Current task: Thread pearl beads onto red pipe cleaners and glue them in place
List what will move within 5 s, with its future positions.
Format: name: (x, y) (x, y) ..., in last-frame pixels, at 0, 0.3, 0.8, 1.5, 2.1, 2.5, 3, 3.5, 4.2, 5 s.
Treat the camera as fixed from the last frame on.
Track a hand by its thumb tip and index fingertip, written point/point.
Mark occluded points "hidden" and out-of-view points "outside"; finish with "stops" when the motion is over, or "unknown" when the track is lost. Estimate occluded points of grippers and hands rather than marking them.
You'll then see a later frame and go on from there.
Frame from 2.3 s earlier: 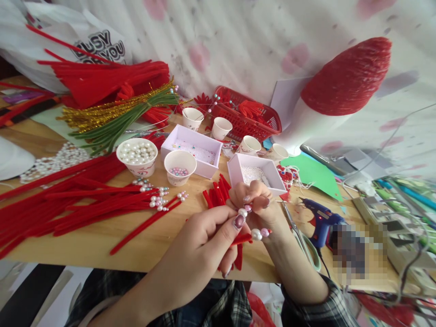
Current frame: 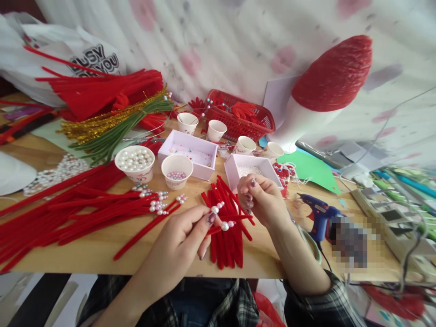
pair of red pipe cleaners with white and pink beads: (214, 227) (187, 218) (184, 218) (173, 217) (193, 218) (203, 206) (202, 207) (201, 209) (201, 210) (206, 210)
left hand: (214, 211)/(213, 235) (188, 205)/(191, 216) (187, 207)/(182, 229) (175, 207)/(178, 218) (193, 209)/(190, 230) (208, 206)/(209, 216) (208, 208)/(207, 222) (205, 210)/(207, 221) (205, 210)/(208, 221) (204, 211)/(212, 215)
right hand: (248, 178)/(244, 193) (221, 183)/(234, 202) (216, 190)/(212, 193) (216, 193)/(211, 197) (227, 177)/(235, 194) (229, 187)/(229, 194) (233, 191)/(232, 198) (230, 194)/(230, 200) (230, 193)/(232, 203) (229, 195)/(233, 204)

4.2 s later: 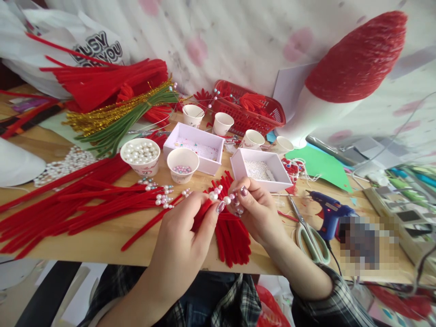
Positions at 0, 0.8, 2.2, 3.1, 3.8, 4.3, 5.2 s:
pair of red pipe cleaners with white and pink beads: (208, 205) (214, 206) (218, 209) (225, 219) (215, 218) (209, 209) (216, 212)
left hand: (212, 205)/(215, 217) (212, 206)/(220, 211) (215, 206)/(223, 209) (218, 215)/(229, 210) (209, 214)/(224, 221) (211, 211)/(216, 220) (229, 212)/(224, 225)
right hand: (239, 189)/(240, 199) (238, 191)/(242, 200) (237, 190)/(240, 203) (238, 194)/(246, 219) (235, 208)/(241, 224) (248, 205)/(236, 213) (243, 206)/(243, 218)

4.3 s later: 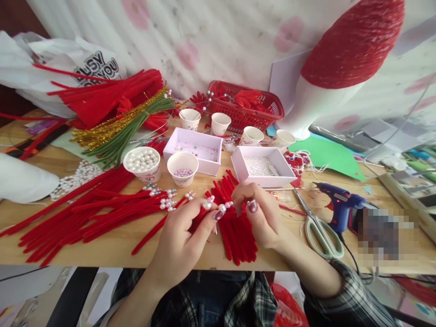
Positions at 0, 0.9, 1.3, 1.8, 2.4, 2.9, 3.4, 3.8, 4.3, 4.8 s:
pair of red pipe cleaners with white and pink beads: (210, 210) (217, 212) (214, 212) (206, 213) (199, 219) (199, 221) (121, 193) (130, 195) hidden hidden
left hand: (212, 211)/(217, 219) (229, 211)/(226, 224) (227, 209)/(225, 223) (216, 206)/(217, 212) (209, 215)/(215, 218) (211, 217)/(215, 219) (141, 186)/(142, 178) (138, 188)/(149, 185) (146, 197)/(152, 184) (132, 172)/(143, 167)
right hand: (247, 203)/(237, 212) (244, 204)/(243, 215) (242, 206)/(239, 217) (251, 207)/(254, 223) (237, 191)/(226, 196) (236, 188)/(224, 191) (241, 187)/(243, 202) (243, 186)/(261, 204) (227, 198)/(211, 193) (226, 189)/(226, 198)

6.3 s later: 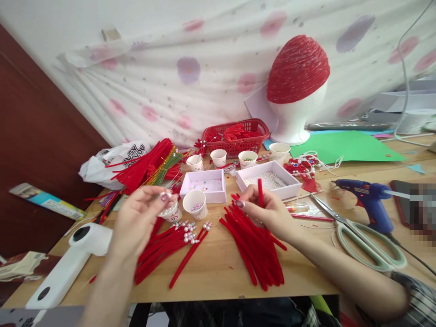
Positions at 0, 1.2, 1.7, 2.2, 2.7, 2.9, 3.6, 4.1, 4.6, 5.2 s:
pair of red pipe cleaners: (260, 195) (237, 233) (222, 224) (214, 244) (224, 256) (229, 234) (254, 256) (263, 260) (264, 259) (263, 265)
left hand: (169, 194)/(162, 193) (218, 232)/(221, 257) (197, 219)/(198, 242) (194, 231)/(203, 240) (201, 231)/(214, 242) (226, 221)/(233, 231) (210, 233)/(204, 221) (216, 241)/(204, 226) (218, 242)/(205, 231) (223, 248)/(216, 236)
right hand: (237, 201)/(245, 206) (224, 242)/(237, 250) (223, 236)/(226, 237) (223, 251)/(235, 273) (234, 219)/(241, 238) (221, 241)/(219, 229) (221, 254)/(241, 258) (222, 255)/(238, 265) (225, 256)/(239, 267) (223, 258)/(233, 267)

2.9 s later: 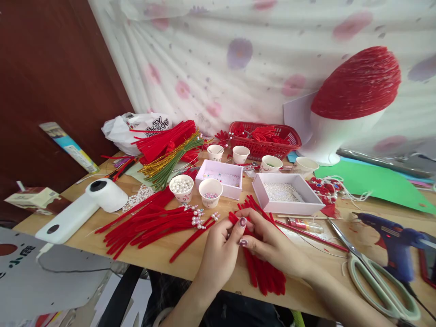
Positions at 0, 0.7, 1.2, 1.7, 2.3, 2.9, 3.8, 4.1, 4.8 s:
pair of red pipe cleaners: (247, 233) (273, 262) (280, 268) (283, 267) (283, 273) (278, 277) (278, 277) (267, 271) (255, 251)
left hand: (245, 219)/(249, 230) (223, 225)/(223, 212) (227, 234)/(222, 217) (231, 236)/(224, 221) (242, 243)/(236, 230) (218, 218)/(222, 219) (238, 240)/(232, 237) (237, 233)/(237, 227) (234, 227)/(235, 214)
right hand: (241, 237)/(235, 224) (239, 249)/(255, 259) (239, 250)/(250, 265) (242, 252)/(253, 267) (241, 254)/(243, 264) (241, 242)/(237, 262) (240, 247)/(249, 267) (239, 242)/(243, 262) (239, 225)/(236, 238)

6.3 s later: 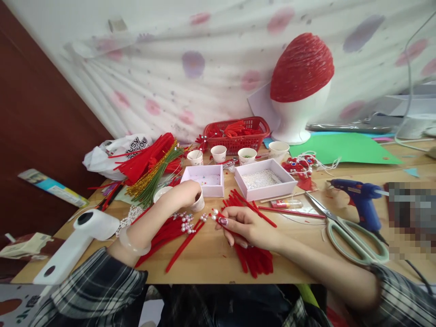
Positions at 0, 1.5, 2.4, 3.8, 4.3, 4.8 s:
pair of red pipe cleaners: (237, 235) (239, 226) (233, 226) (231, 225) (228, 235) (230, 237)
left hand: (208, 197)/(207, 191) (192, 190)/(194, 183) (210, 221)/(208, 223) (210, 221)/(210, 224) (206, 218)/(204, 214) (205, 219)/(209, 224)
right hand: (219, 218)/(220, 229) (222, 212)/(227, 219) (220, 228)/(231, 232) (221, 223)/(226, 231) (218, 227)/(225, 250) (218, 227)/(225, 252)

